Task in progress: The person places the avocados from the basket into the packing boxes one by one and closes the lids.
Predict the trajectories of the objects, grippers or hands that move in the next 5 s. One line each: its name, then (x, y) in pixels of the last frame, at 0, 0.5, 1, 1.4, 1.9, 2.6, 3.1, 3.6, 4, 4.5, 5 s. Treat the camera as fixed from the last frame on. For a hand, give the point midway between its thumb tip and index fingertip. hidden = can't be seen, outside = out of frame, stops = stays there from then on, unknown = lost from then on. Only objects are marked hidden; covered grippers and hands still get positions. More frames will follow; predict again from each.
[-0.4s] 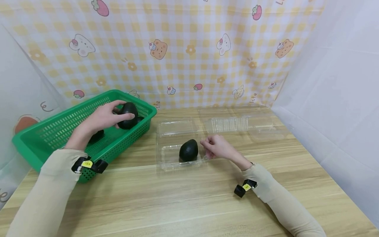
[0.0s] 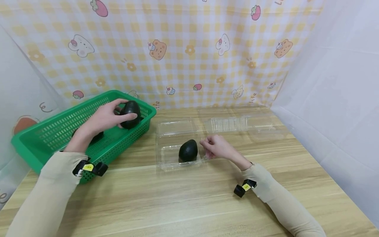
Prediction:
dark green avocado: (130, 115) (132, 114) (134, 116) (137, 116) (141, 118) (143, 122) (147, 125) (156, 132) (162, 136) (164, 140) (168, 143)
left hand: (129, 108) (131, 108) (133, 109) (135, 110) (140, 112) (142, 115) (147, 119) (156, 126) (163, 131) (166, 134) (171, 138)

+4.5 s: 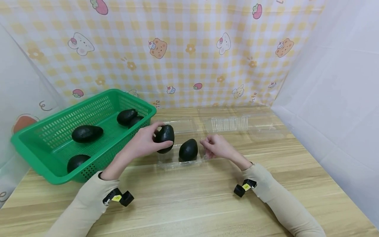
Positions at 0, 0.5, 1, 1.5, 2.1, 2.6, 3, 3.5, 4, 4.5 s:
dark green avocado: (165, 139) (168, 142) (172, 144) (173, 146) (174, 148) (174, 149) (174, 149) (174, 149) (174, 151) (174, 153)
left hand: (166, 133) (171, 138) (174, 141) (175, 144) (177, 145) (175, 145) (175, 145) (175, 145) (174, 148) (173, 152)

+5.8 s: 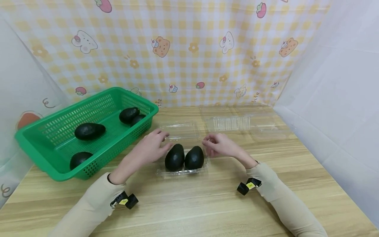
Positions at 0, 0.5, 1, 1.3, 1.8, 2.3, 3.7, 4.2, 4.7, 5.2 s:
clear plastic clamshell box: (182, 151) (182, 151) (182, 150) (182, 150) (182, 148) (182, 145) (184, 141) (184, 142) (184, 147) (183, 149)
left hand: (168, 140) (160, 137) (154, 143) (153, 144) (156, 142) (157, 138) (158, 136) (157, 135) stops
right hand: (201, 145) (199, 141) (199, 140) (199, 140) (199, 139) (200, 138) (202, 135) stops

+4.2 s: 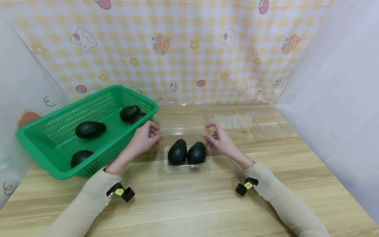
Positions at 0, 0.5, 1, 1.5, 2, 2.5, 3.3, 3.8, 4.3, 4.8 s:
dark green avocado: (177, 152) (177, 152) (177, 152) (177, 152) (177, 152) (177, 152) (175, 142) (175, 139) stops
dark green avocado: (197, 153) (197, 153) (197, 153) (197, 153) (197, 153) (197, 153) (194, 143) (193, 140) stops
left hand: (157, 134) (157, 133) (155, 133) (155, 130) (156, 133) (155, 141) (155, 137) (155, 133) (154, 133) (155, 140)
right hand: (202, 132) (203, 133) (204, 133) (205, 133) (204, 135) (204, 141) (202, 137) (203, 135) (202, 135) (203, 140)

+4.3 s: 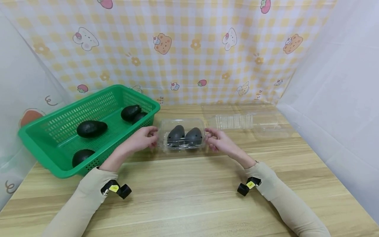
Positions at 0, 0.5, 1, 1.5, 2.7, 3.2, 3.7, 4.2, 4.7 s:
left hand: (156, 133) (156, 139) (157, 146) (157, 149) (160, 146) stops
right hand: (203, 135) (204, 140) (203, 145) (203, 145) (202, 142) stops

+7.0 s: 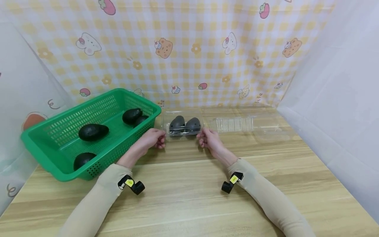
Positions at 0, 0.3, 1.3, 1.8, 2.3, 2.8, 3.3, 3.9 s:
dark green avocado: (177, 126) (177, 124) (176, 119) (176, 117) (176, 115) stops
clear plastic clamshell box: (184, 126) (183, 123) (183, 118) (182, 116) (182, 114) stops
dark green avocado: (192, 127) (192, 125) (191, 120) (191, 118) (190, 116) stops
left hand: (162, 136) (162, 135) (163, 128) (164, 125) (164, 123) (163, 121) (163, 119) (172, 122)
right hand: (198, 131) (198, 130) (197, 124) (196, 121) (195, 120) (194, 118) (195, 117) (187, 121)

